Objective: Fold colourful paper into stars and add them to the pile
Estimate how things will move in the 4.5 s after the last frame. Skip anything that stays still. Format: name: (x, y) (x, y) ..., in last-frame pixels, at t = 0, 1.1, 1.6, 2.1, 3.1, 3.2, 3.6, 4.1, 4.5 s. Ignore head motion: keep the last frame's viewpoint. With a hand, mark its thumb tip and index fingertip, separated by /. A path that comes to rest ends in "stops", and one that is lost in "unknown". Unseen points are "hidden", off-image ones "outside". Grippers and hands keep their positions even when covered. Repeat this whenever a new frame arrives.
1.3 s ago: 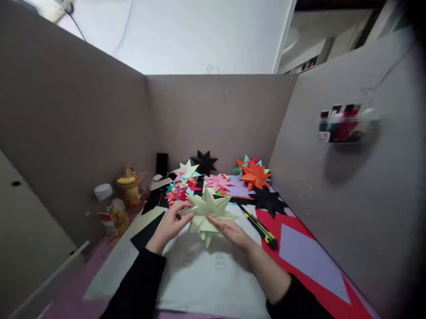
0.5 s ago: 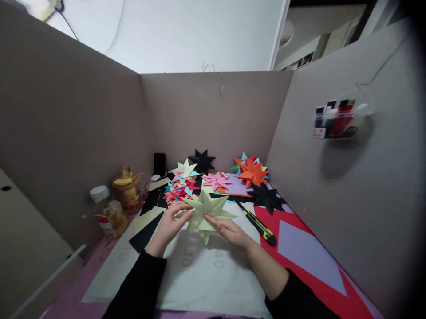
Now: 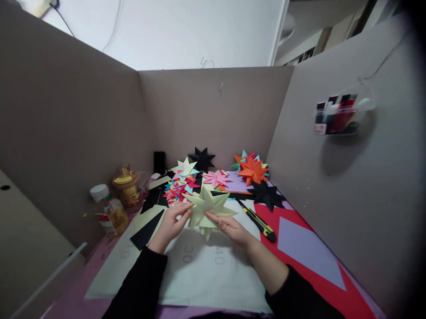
left hand: (190, 211)/(196, 206) (188, 207)/(189, 206) (183, 203)/(183, 204) (191, 208)/(191, 209) (181, 203)/(181, 205) (180, 203)/(179, 204) (188, 204)/(183, 205) (193, 207)/(184, 208) (196, 210)/(190, 200)

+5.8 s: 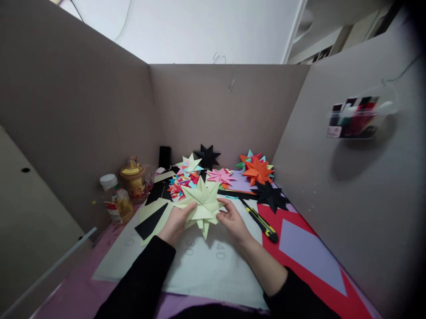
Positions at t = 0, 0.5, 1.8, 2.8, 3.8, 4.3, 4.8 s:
pale green folded paper star: (202, 204) (203, 206) (202, 210) hidden (215, 213) (214, 207) (215, 216)
left hand: (198, 203)/(197, 196) (201, 205)/(201, 198) (200, 209)/(201, 200) (186, 193)/(202, 201) (209, 216)/(211, 210) (209, 211)/(210, 206) (210, 224)/(211, 228)
right hand: (217, 214)/(216, 199) (214, 215)/(213, 199) (216, 219)/(205, 216) unknown

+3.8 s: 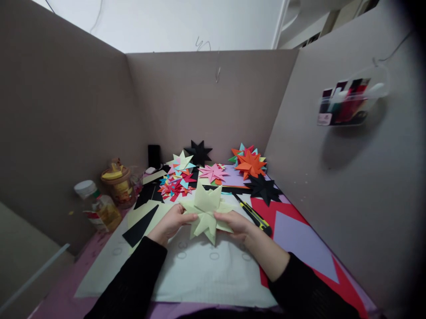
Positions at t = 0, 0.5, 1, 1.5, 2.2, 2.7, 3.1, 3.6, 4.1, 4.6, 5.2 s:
pale green folded paper star: (206, 213) (205, 207) (206, 216) (207, 208) (209, 210) (205, 202) (208, 205) (210, 207) (204, 208) (198, 218) (198, 218)
left hand: (199, 217)/(202, 211) (198, 212)/(200, 206) (199, 226)/(202, 230) (203, 215)/(205, 209) (203, 212)/(207, 205) (200, 211)/(203, 204) (200, 219)/(207, 206) (203, 220)/(210, 210) (198, 206)/(200, 201) (183, 199)/(175, 194) (168, 196)/(165, 192)
right hand: (212, 215)/(205, 212) (215, 210)/(211, 202) (215, 211)/(217, 210) (216, 207)/(217, 202) (216, 203)/(216, 200) (206, 194)/(205, 191) (206, 197)/(204, 194) (211, 198)/(208, 198) (212, 207)/(208, 200) (216, 201)/(215, 199) (188, 195)/(192, 182)

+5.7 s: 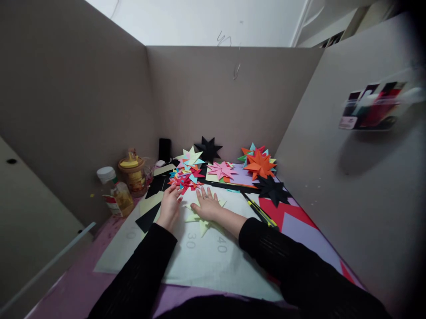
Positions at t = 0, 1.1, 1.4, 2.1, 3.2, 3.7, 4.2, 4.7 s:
pale green folded paper star: (204, 212) (213, 211) (212, 214) (206, 215) (211, 217) (212, 215) (212, 215) (215, 213)
left hand: (179, 189)/(177, 186) (204, 214)/(206, 202) (205, 217)/(205, 206) (195, 213)/(197, 202) (217, 222)/(212, 202) (216, 222)/(213, 201) (221, 222)/(212, 202) (211, 209)/(208, 194)
right hand: (190, 207)/(196, 191) (223, 203)/(221, 192) (211, 185)/(211, 173) (198, 201)/(202, 188) (208, 206)/(208, 192) (207, 215)/(210, 199) (207, 205)/(207, 192) (231, 195)/(230, 193)

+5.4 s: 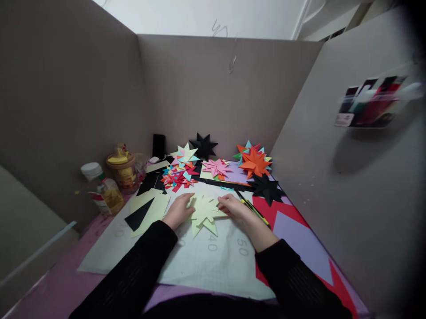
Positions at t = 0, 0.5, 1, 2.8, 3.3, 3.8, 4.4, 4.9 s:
pale green folded paper star: (204, 211) (200, 216) (204, 197) (204, 204) (203, 192) (203, 193) (200, 190) (204, 195)
left hand: (193, 208)/(195, 193) (191, 199)/(189, 188) unknown
right hand: (216, 198)/(221, 201) (208, 212)/(205, 209) (213, 198)/(212, 195) (215, 204)/(214, 197) (213, 198)/(208, 193) (212, 198)/(206, 195) (217, 198)/(223, 184) (212, 201)/(216, 187)

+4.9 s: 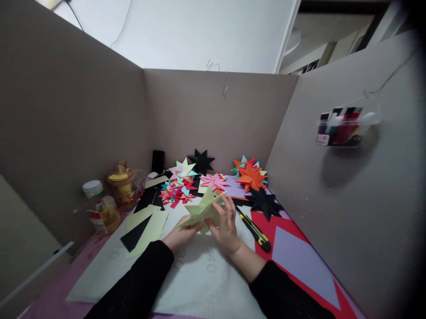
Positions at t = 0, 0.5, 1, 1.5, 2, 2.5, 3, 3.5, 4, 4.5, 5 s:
left hand: (205, 223)/(209, 215) (202, 220)/(208, 208) (201, 218)/(206, 214) (201, 219)/(206, 213) (202, 220)/(205, 212) (201, 218)/(206, 207) (199, 217)/(201, 210) (201, 222)/(204, 214) (201, 219)/(204, 211) (202, 219)/(207, 210) (202, 219)/(207, 208)
right hand: (211, 217)/(214, 203) (214, 218)/(212, 212) (215, 220)/(209, 217) (212, 221)/(208, 214) (215, 223)/(207, 220) (213, 225)/(205, 222) (214, 220)/(217, 205) (214, 219)/(212, 205) (214, 223)/(208, 222) stops

